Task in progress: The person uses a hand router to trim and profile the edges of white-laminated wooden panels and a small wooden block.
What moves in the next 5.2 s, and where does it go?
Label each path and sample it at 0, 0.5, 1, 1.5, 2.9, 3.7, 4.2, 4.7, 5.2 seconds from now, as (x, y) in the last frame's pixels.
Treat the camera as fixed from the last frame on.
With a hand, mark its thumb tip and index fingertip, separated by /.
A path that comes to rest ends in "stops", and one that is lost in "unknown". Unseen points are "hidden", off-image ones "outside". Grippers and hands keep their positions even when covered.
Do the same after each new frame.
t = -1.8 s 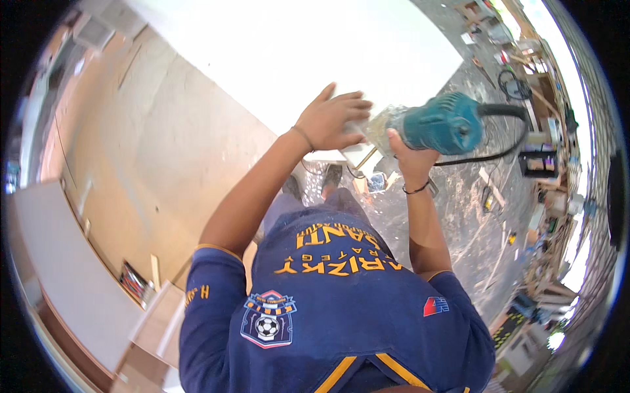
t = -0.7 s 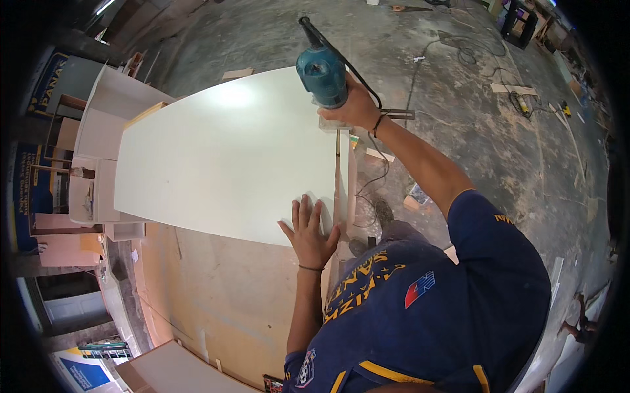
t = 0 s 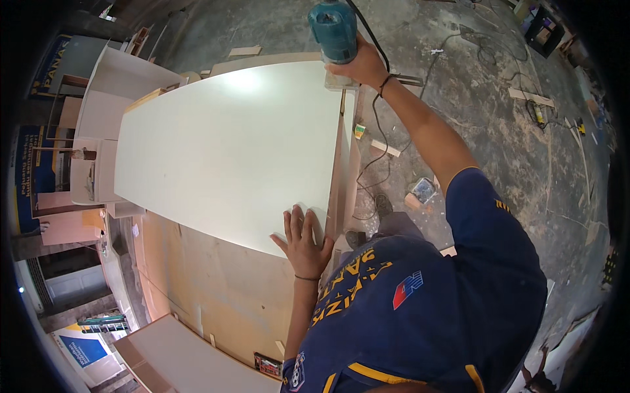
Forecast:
teal corded hand router: (335, 35) (333, 30) (391, 30) (350, 107) (329, 254) (517, 219) (581, 192) (579, 127) outside
short white laminate strip: (345, 147) (345, 147) (377, 134) (369, 211) (350, 283) (354, 258) stops
left hand: (328, 236)/(309, 211) (324, 222)/(308, 198) (325, 212)/(313, 192) (319, 262)/(305, 249) (327, 332)/(323, 338) (301, 267)/(274, 258) (316, 186)/(304, 177) (330, 136)/(310, 126) (344, 132)/(325, 116)
right hand: (328, 69)/(342, 32) (325, 57)/(337, 27) (367, 60)/(377, 42) (332, 145)/(336, 124) (309, 276)/(311, 261) (476, 216)/(498, 202) (560, 181)/(571, 175) (557, 123)/(564, 115) (449, 6)/outside

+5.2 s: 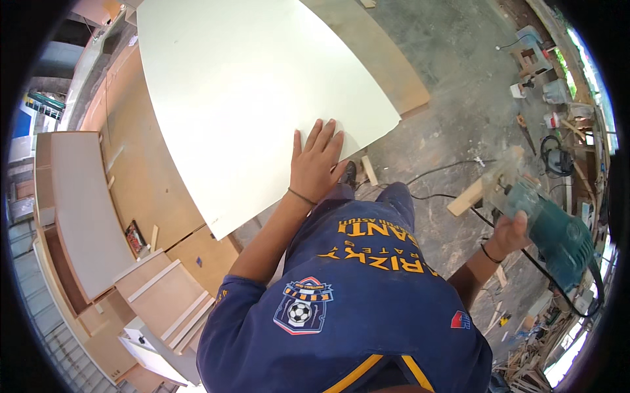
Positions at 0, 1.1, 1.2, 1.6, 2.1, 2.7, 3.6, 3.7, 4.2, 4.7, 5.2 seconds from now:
teal corded hand router: (546, 231) (537, 72) (536, 71) (530, 66) (509, 63) (440, 151) (442, 154) (440, 147) (406, 113) (390, 92) (403, 87)
left hand: (337, 167)/(338, 139) (335, 167)/(294, 147) (335, 166)/(294, 147) (338, 165)/(296, 146) (334, 159)/(305, 145) (327, 160)/(312, 147) (327, 160)/(311, 149) (328, 160)/(312, 148) (328, 161)/(312, 148) (328, 162)/(312, 150) (326, 161)/(311, 153)
right hand: (520, 211)/(541, 189) (529, 65)/(520, 59) (529, 65)/(520, 58) (522, 61)/(513, 56) (498, 78)/(482, 59) (418, 191)/(408, 157) (418, 192)/(407, 159) (417, 188)/(405, 155) (392, 158)/(377, 122) (378, 137)/(372, 99) (385, 133)/(377, 92)

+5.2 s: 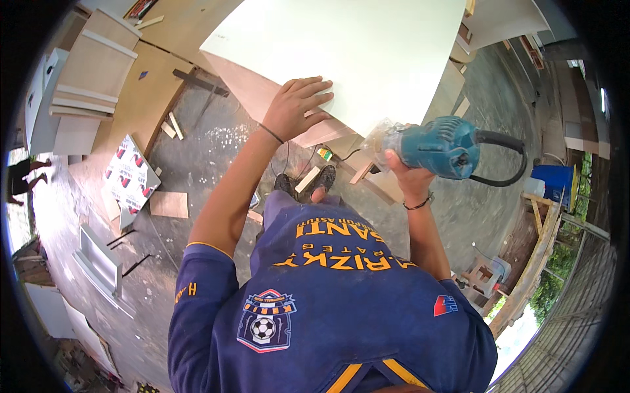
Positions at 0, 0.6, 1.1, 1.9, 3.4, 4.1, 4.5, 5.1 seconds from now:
teal corded hand router: (433, 147) (436, 140) (438, 133) (439, 75) (456, 3) outside (468, 2) (513, 77)
long white laminate strip: hidden hidden hidden (422, 53) (422, 53) (422, 53) (422, 53) (446, 128)
left hand: (324, 115)/(327, 97) (382, 195)/(388, 178) (400, 192)/(398, 190) (434, 184)/(434, 189) (468, 96)/(466, 100) (465, 69)/(464, 73) (471, 74)/(469, 78) (482, 130)/(474, 126)
right hand: (384, 152)/(417, 128) (391, 146)/(423, 123) (393, 141)/(422, 120) (407, 87)/(425, 71) (442, 10)/(452, 3) outside (454, 5)/(465, 4) (497, 76)/(505, 71)

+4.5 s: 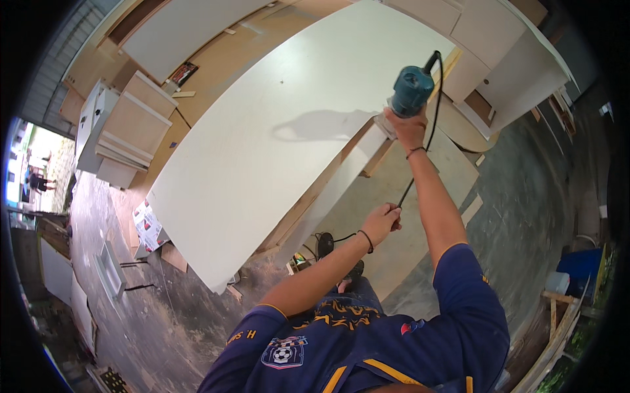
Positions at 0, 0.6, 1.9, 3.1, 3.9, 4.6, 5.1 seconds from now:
teal corded hand router: (411, 93) (466, 207) (256, 341) (219, 294) (210, 291) (221, 279) (241, 247)
long white laminate strip: (335, 192) (345, 268) (248, 266) stops
left hand: (399, 210)/(401, 214) (381, 289)/(381, 280) (232, 327)/(234, 327) (213, 328)/(218, 331) (211, 329)/(217, 332) (214, 331)/(219, 333) (239, 336)/(246, 334)
right hand: (386, 109)/(409, 98) (433, 211)/(456, 197) (235, 327)/(245, 315) (208, 287)/(227, 275) (205, 282)/(217, 271) (212, 273)/(230, 261) (226, 250)/(241, 235)

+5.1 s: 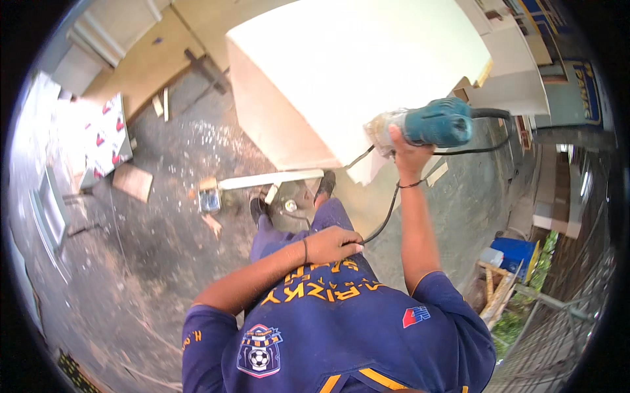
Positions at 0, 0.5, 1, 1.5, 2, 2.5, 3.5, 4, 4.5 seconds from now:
teal corded hand router: (428, 126) (448, 89) (458, 67) (468, 59) (475, 59) (479, 71) (482, 201) (460, 126) (435, 85)
curved white laminate strip: (366, 169) (366, 169) (366, 169) (366, 169) (366, 169) (366, 169) (365, 207) (243, 231) (243, 231)
left hand: (361, 249)/(358, 247) (405, 215)/(402, 201) (440, 176)/(433, 160) (453, 153)/(446, 135) (459, 147)/(450, 133) (457, 147)/(449, 135) (357, 216)/(341, 214) (321, 241)/(315, 233) (348, 240)/(342, 241)
right hand: (391, 127)/(415, 117) (421, 90)/(434, 83) (440, 69)/(454, 67) (452, 59)/(467, 59) (459, 58)/(471, 58) (464, 67)/(477, 71) (465, 187)/(476, 188) (427, 128)/(446, 118) (406, 93)/(422, 84)

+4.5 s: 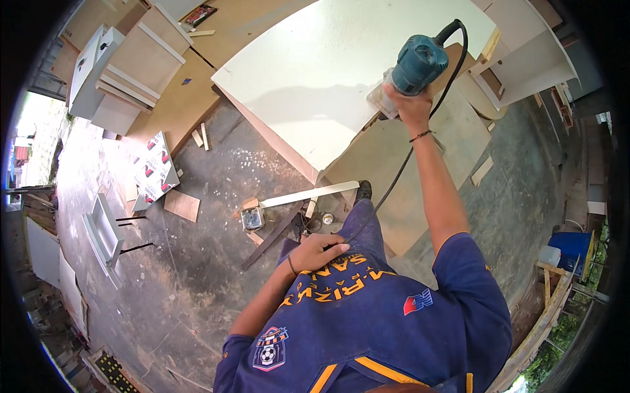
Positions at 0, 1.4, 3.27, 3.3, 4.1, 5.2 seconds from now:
teal corded hand router: (414, 68) (346, 146) (351, 133) (354, 128) (418, 51) (445, 26)
left hand: (345, 247)/(343, 247) (294, 265)/(292, 267) (298, 244)/(299, 252) (299, 243)/(300, 251) (365, 203)/(362, 210) (439, 162)/(430, 151)
right hand: (385, 85)/(402, 71) (307, 167)/(326, 147) (318, 155)/(348, 127) (320, 152)/(351, 124) (400, 66)/(421, 54) (432, 35)/(447, 31)

